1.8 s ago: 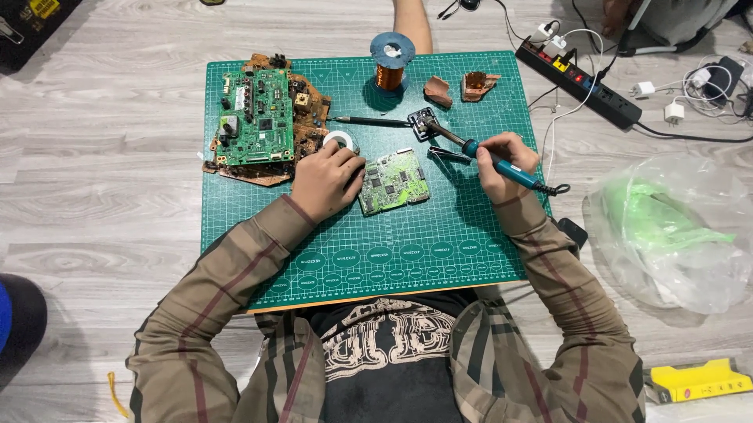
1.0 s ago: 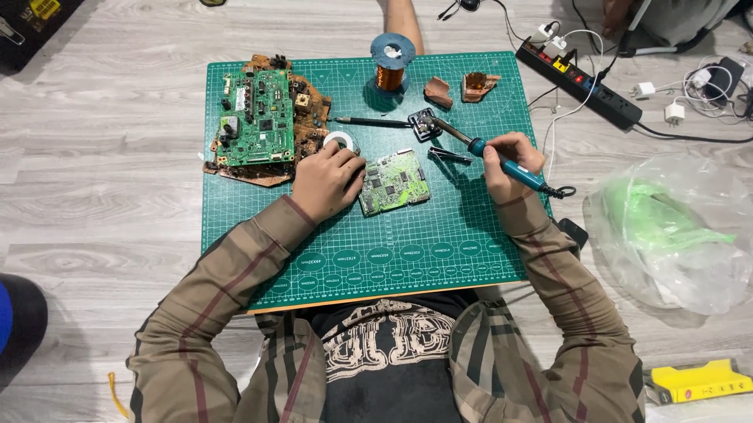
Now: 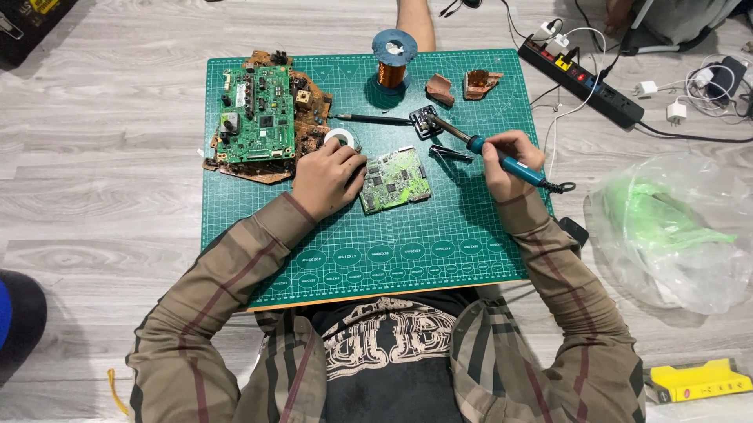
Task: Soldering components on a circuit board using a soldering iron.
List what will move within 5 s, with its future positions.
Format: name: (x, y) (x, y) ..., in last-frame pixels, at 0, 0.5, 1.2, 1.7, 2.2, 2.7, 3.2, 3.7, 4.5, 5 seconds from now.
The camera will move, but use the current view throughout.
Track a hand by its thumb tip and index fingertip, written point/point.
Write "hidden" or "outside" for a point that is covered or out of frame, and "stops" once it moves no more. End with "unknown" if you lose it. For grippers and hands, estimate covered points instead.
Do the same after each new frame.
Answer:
teal-handled soldering iron: (487, 150) (492, 155) (489, 158) (486, 157) (490, 154) (492, 157) (521, 128) (507, 141) (500, 142) (498, 144)
right hand: (490, 141)/(489, 143) (494, 144)/(494, 146) (490, 145)/(490, 148) (488, 148)/(487, 151) (492, 145)/(491, 148) (495, 147)/(494, 148) (524, 122)/(528, 118) (503, 136)/(504, 132) (496, 136)/(496, 132) (497, 137)/(495, 134)

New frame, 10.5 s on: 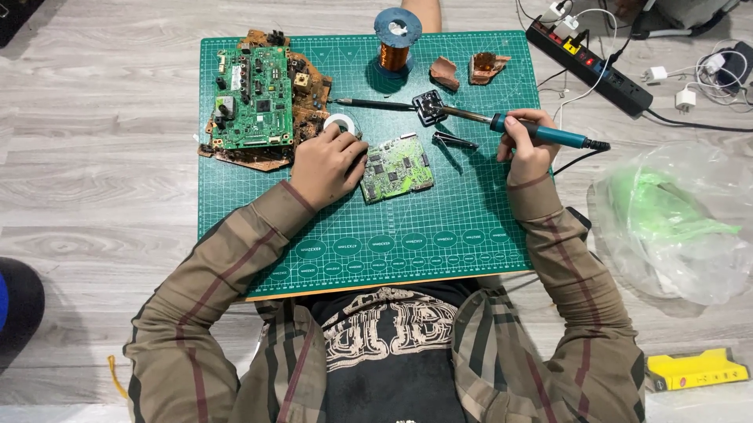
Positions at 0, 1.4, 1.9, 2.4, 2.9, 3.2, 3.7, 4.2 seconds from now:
teal-handled soldering iron: (512, 127) (531, 115) (528, 114) (527, 115) (534, 119) (520, 132) (506, 139) (507, 138)
right hand: (511, 118)/(510, 115) (543, 109)/(531, 104) (536, 110)/(527, 104) (535, 111)/(528, 103) (548, 115)/(537, 109) (541, 112)/(518, 122) (519, 116)/(502, 131) (522, 115)/(505, 130)

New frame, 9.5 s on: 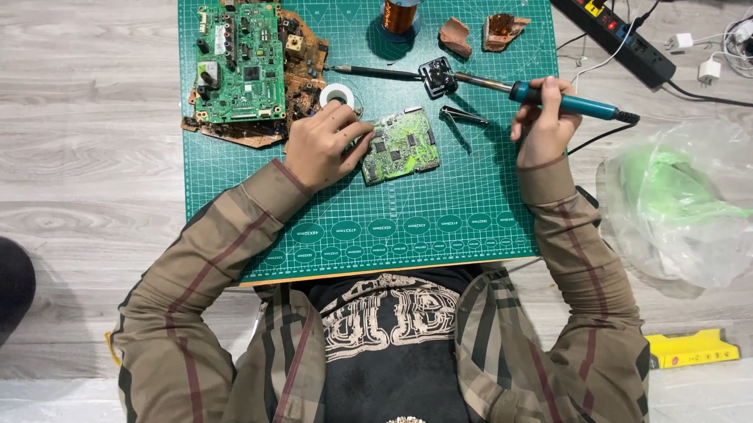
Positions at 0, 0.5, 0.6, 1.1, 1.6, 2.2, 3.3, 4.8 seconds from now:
teal-handled soldering iron: (533, 95) (531, 95) (533, 97) (523, 108) (522, 108) (522, 108) (552, 100) (549, 104)
left hand: (371, 128)/(368, 128) (369, 130)/(368, 124) (369, 129)/(369, 125) (370, 129)/(369, 124) (370, 129)/(369, 124) (369, 129)/(369, 125) (416, 64)/(407, 68) (417, 77)/(413, 79)
right hand: (559, 79)/(539, 83) (549, 80)/(536, 85) (555, 80)/(539, 87) (540, 84)/(528, 101) (538, 85)/(526, 103) (538, 85)/(526, 101) (582, 84)/(557, 93) (577, 89)/(556, 98)

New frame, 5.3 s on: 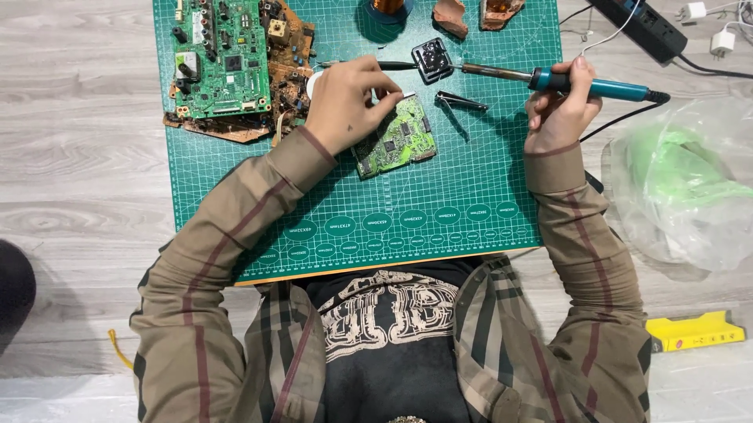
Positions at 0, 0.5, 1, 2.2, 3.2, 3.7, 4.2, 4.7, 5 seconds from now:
teal-handled soldering iron: (554, 81) (554, 81) (554, 83) (553, 79) (561, 76) (559, 75) (561, 76) (547, 83) (532, 89)
left hand: (399, 93)/(392, 98) (399, 99)/(396, 103) (399, 95)/(394, 100) (413, 39)/(407, 42) (398, 36)/(389, 36) (404, 42)/(397, 46) (396, 37)/(391, 35) (382, 69)/(376, 74) (358, 87)/(356, 89)
right hand: (586, 63)/(562, 74) (586, 63)/(561, 73) (586, 63)/(561, 75) (585, 62)/(562, 71) (593, 57)/(571, 66) (591, 55)/(569, 65) (593, 57)/(570, 66) (581, 57)/(555, 74) (554, 64)/(535, 82)

